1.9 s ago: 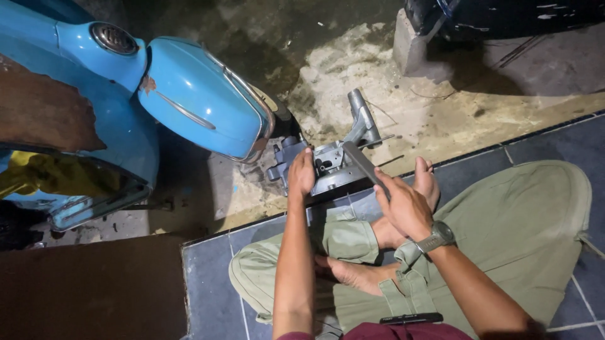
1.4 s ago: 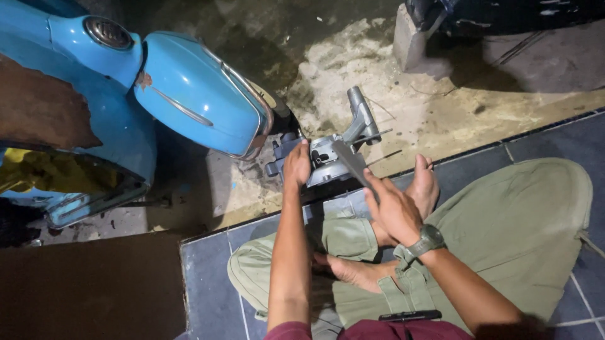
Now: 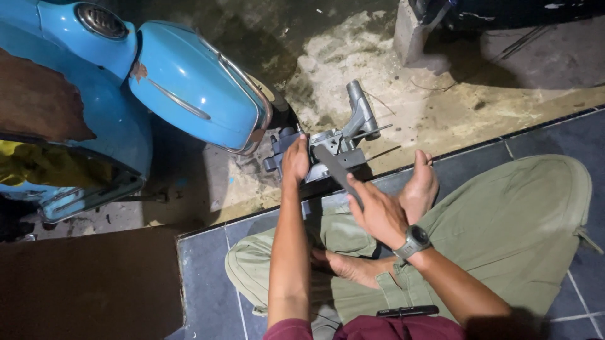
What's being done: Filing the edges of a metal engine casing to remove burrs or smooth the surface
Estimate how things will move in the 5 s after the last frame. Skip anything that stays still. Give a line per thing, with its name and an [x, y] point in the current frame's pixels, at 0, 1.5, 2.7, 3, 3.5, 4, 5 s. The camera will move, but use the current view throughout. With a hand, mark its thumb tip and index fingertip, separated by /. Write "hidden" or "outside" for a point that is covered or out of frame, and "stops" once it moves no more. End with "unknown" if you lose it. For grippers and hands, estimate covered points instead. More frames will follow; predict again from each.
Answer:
flat metal file: [338, 174] [340, 171] [340, 163] [348, 160] [341, 159] [326, 157] [342, 152]
grey metal engine casing: [320, 154] [320, 154] [322, 153] [325, 152] [320, 151] [300, 154] [308, 150]
left hand: [300, 137]/[310, 138] [302, 137]/[309, 139] [304, 135]/[313, 135] [308, 134]/[314, 137] [302, 131]/[313, 133] [293, 147]/[302, 139] [302, 149]/[312, 149]
right hand: [351, 200]/[347, 179] [351, 198]/[350, 175] [350, 188]/[351, 169] [357, 186]/[360, 168] [350, 185]/[354, 167] [337, 182]/[338, 166] [352, 177]/[354, 159]

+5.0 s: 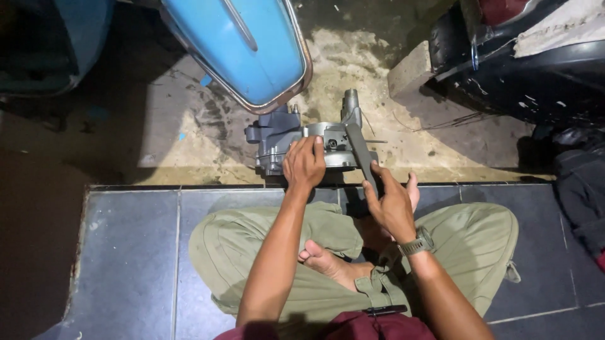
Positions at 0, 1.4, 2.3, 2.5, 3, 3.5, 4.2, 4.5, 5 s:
flat metal file: [362, 158] [367, 164] [363, 155] [376, 148] [378, 147] [345, 158] [341, 151] [339, 164] [340, 152]
left hand: [319, 139]/[319, 144] [324, 141]/[323, 149] [325, 141]/[323, 150] [324, 141]/[323, 150] [325, 140]/[322, 151] [318, 141]/[322, 135] [315, 140]/[318, 137] [304, 139]/[317, 138] [303, 137]/[314, 140]
right hand: [366, 184]/[371, 168] [373, 194]/[377, 176] [370, 182]/[375, 163] [379, 172]/[386, 156] [383, 173]/[389, 155] [358, 190]/[360, 169] [344, 182]/[350, 159] [343, 197]/[349, 172] [343, 185]/[349, 161]

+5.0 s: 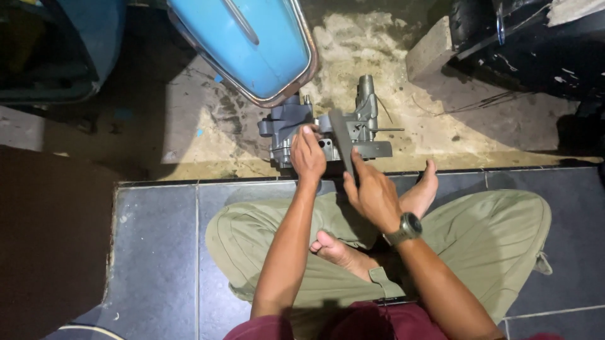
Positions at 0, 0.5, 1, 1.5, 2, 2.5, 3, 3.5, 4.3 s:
flat metal file: [344, 144] [348, 155] [342, 154] [342, 155] [365, 138] [347, 142] [371, 131] [349, 149] [364, 149]
right hand: [349, 177]/[355, 153] [354, 195]/[356, 171] [345, 187]/[349, 169] [344, 187]/[348, 171] [368, 172]/[371, 159] [348, 173]/[352, 156] [349, 168]/[352, 151] [351, 182]/[353, 159] [378, 182]/[381, 165]

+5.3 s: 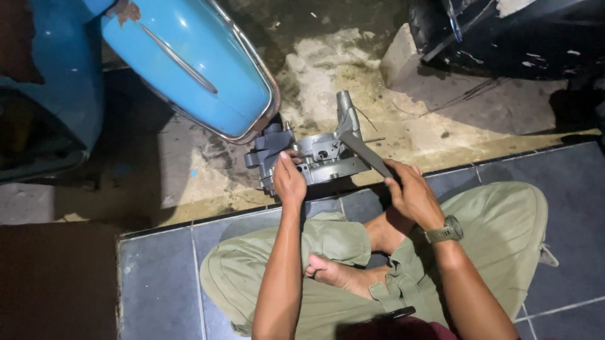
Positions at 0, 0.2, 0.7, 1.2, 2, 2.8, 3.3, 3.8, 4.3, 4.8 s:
flat metal file: [367, 154] [347, 162] [352, 164] [346, 169] [364, 170] [360, 174] [378, 167] [385, 168] [375, 168] [384, 169]
left hand: [282, 154]/[300, 156] [280, 155]/[298, 156] [280, 157]/[298, 156] [282, 157]/[300, 158] [282, 158]/[301, 159] [282, 158]/[299, 158] [292, 160]/[298, 159] [288, 161]/[290, 164] stops
right hand: [387, 182]/[385, 162] [373, 186]/[368, 166] [375, 183]/[372, 164] [359, 197]/[362, 179] [369, 195]/[376, 180] [365, 198]/[371, 184] [363, 197]/[371, 179] [386, 189]/[395, 173] [376, 194]/[385, 175] [382, 194]/[392, 175]

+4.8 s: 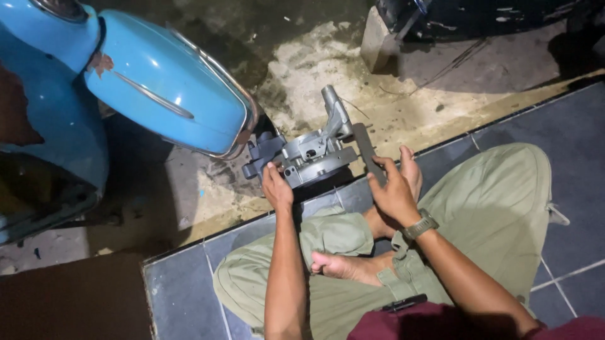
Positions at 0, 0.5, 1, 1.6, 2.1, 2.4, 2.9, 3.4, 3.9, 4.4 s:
flat metal file: [368, 154] [370, 155] [312, 175] [310, 177] [305, 181] [334, 162] [338, 161] [331, 165] stops
left hand: [270, 164]/[281, 163] [270, 163]/[282, 162] [270, 162]/[282, 161] [271, 161]/[284, 160] [271, 161]/[284, 159] [272, 161]/[284, 160] [270, 161]/[283, 160] [271, 161]/[283, 160] [291, 165]/[296, 156] [301, 158]/[308, 150]
right hand: [370, 180]/[376, 159] [375, 180]/[380, 156] [325, 207]/[319, 180] [317, 207]/[316, 183] [315, 211]/[314, 188] [340, 195]/[341, 174] [350, 190]/[346, 173] [343, 193]/[338, 177] [347, 191]/[343, 176] [342, 192]/[337, 177]

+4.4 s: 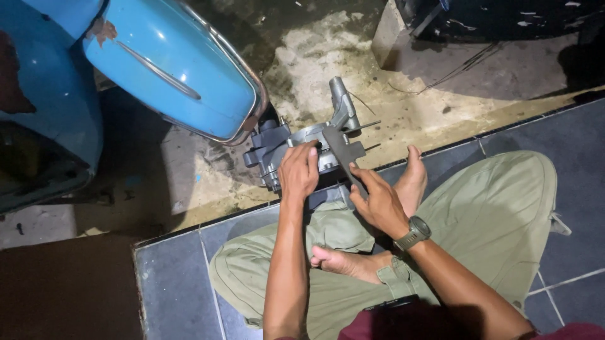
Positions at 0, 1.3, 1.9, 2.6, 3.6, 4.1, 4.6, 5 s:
flat metal file: [344, 160] [349, 143] [387, 152] [386, 155] [359, 95] [349, 95] [338, 109] [337, 111]
grey metal engine casing: [310, 149] [315, 161] [315, 155] [312, 151] [302, 147] [305, 142] [306, 152] [307, 154]
left hand: [312, 150]/[318, 142] [315, 153]/[322, 148] [321, 171]/[297, 148] [270, 167]/[267, 161] [228, 157]/[237, 160] [240, 150]/[240, 157] [241, 144]/[255, 157] [239, 159]/[253, 167]
right hand: [353, 188]/[349, 172] [355, 171]/[353, 151] [388, 179]/[391, 159] [382, 187]/[390, 158] [369, 125]/[375, 112] [353, 113]/[362, 112] [344, 125]/[353, 123] [345, 126]/[352, 123]

